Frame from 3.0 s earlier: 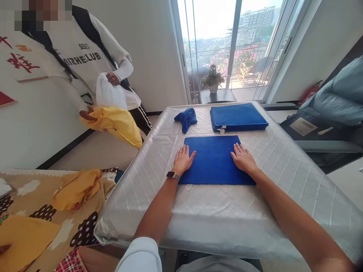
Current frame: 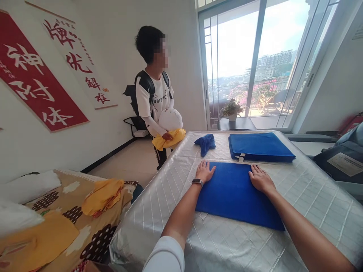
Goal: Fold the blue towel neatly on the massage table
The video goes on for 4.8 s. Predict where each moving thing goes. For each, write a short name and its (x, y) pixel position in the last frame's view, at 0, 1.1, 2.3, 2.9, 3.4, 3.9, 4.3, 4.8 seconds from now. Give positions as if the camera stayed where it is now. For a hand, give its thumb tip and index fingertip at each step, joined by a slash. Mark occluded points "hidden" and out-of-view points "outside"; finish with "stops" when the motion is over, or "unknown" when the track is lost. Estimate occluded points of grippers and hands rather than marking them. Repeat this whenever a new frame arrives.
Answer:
left hand: (215, 166)/(208, 161) (215, 166)/(208, 162) (221, 164)/(211, 159) (238, 172)/(231, 166) (215, 167)/(208, 162) (215, 167)/(208, 162) (250, 173)/(244, 167) (220, 175)/(213, 168)

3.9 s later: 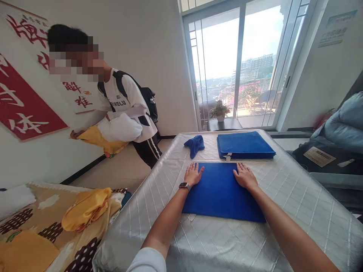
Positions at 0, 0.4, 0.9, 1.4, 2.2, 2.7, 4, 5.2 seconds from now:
left hand: (203, 169)/(198, 164) (236, 172)/(231, 167) (208, 176)/(202, 170) (206, 178)/(199, 171) (224, 183)/(221, 174) (197, 184)/(192, 176) (196, 204)/(191, 189) (200, 216)/(196, 200)
right hand: (234, 171)/(238, 164) (235, 172)/(237, 164) (235, 171)/(238, 164) (238, 187)/(241, 177) (237, 187)/(241, 177) (240, 189)/(242, 178) (243, 205)/(245, 192) (260, 219)/(255, 214)

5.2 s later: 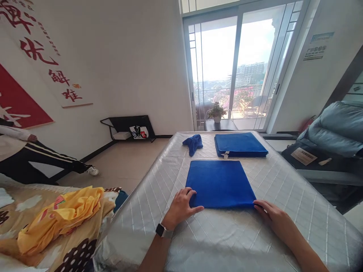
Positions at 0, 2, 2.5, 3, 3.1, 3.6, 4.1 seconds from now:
flat blue towel: (219, 182) (273, 229) outside (246, 210) (235, 180) (222, 182) (222, 179)
left hand: (203, 207)/(197, 193) (158, 182)/(160, 179) (139, 250)/(152, 244) (185, 155)/(182, 164) (188, 144)/(184, 150) (194, 192)/(190, 192) (193, 195)/(190, 194)

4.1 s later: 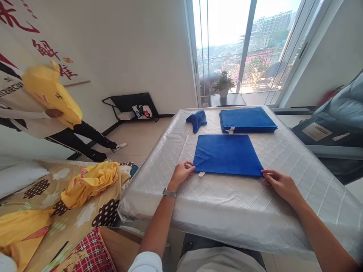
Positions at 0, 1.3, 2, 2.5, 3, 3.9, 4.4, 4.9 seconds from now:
left hand: (197, 167)/(194, 167) (195, 173)/(193, 175) (234, 165)/(231, 155) (205, 162)/(199, 153) (204, 161)/(199, 153) (233, 155)/(227, 147) (208, 150)/(201, 144) (208, 151)/(201, 145)
right hand: (263, 174)/(261, 173) (246, 170)/(249, 160) (245, 170)/(249, 160) (245, 165)/(247, 160) (241, 157)/(245, 149) (243, 156)/(247, 149) (244, 154)/(246, 149) (239, 144)/(242, 138)

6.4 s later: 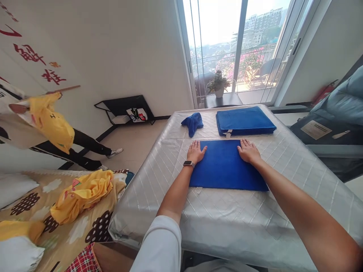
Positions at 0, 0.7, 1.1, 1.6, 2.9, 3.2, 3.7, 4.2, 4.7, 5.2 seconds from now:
left hand: (206, 148)/(199, 143) (226, 145)/(218, 140) (241, 154)/(234, 148) (208, 153)/(201, 147) (238, 148)/(234, 143) (242, 148)/(240, 143) (210, 147)/(203, 142) (210, 148)/(203, 142) (218, 146)/(209, 142) (245, 162)/(238, 153)
right hand: (239, 148)/(242, 142) (240, 156)/(242, 148) (241, 156)/(242, 148) (240, 155)/(242, 148) (237, 149)/(240, 142) (238, 149)/(240, 142) unknown

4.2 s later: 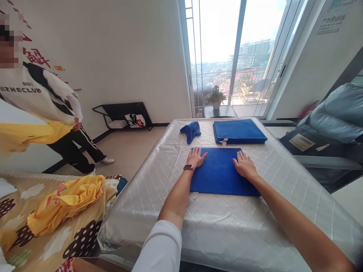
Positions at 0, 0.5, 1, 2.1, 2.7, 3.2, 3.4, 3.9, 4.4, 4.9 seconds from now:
left hand: (207, 153)/(200, 148) (214, 152)/(205, 148) (239, 167)/(233, 159) (207, 172)/(200, 163) (220, 202)/(218, 184) (197, 204)/(191, 188) (224, 205)/(220, 187) (222, 179)/(217, 167) (204, 176)/(198, 166) (197, 166)/(190, 157)
right hand: (234, 159)/(238, 152) (233, 163)/(237, 156) (234, 164)/(238, 156) (237, 184)/(241, 172) (238, 185)/(240, 173) (238, 184)/(240, 173) (238, 185)/(240, 173) (238, 184)/(240, 173) (239, 178)/(241, 167) (234, 164)/(237, 158)

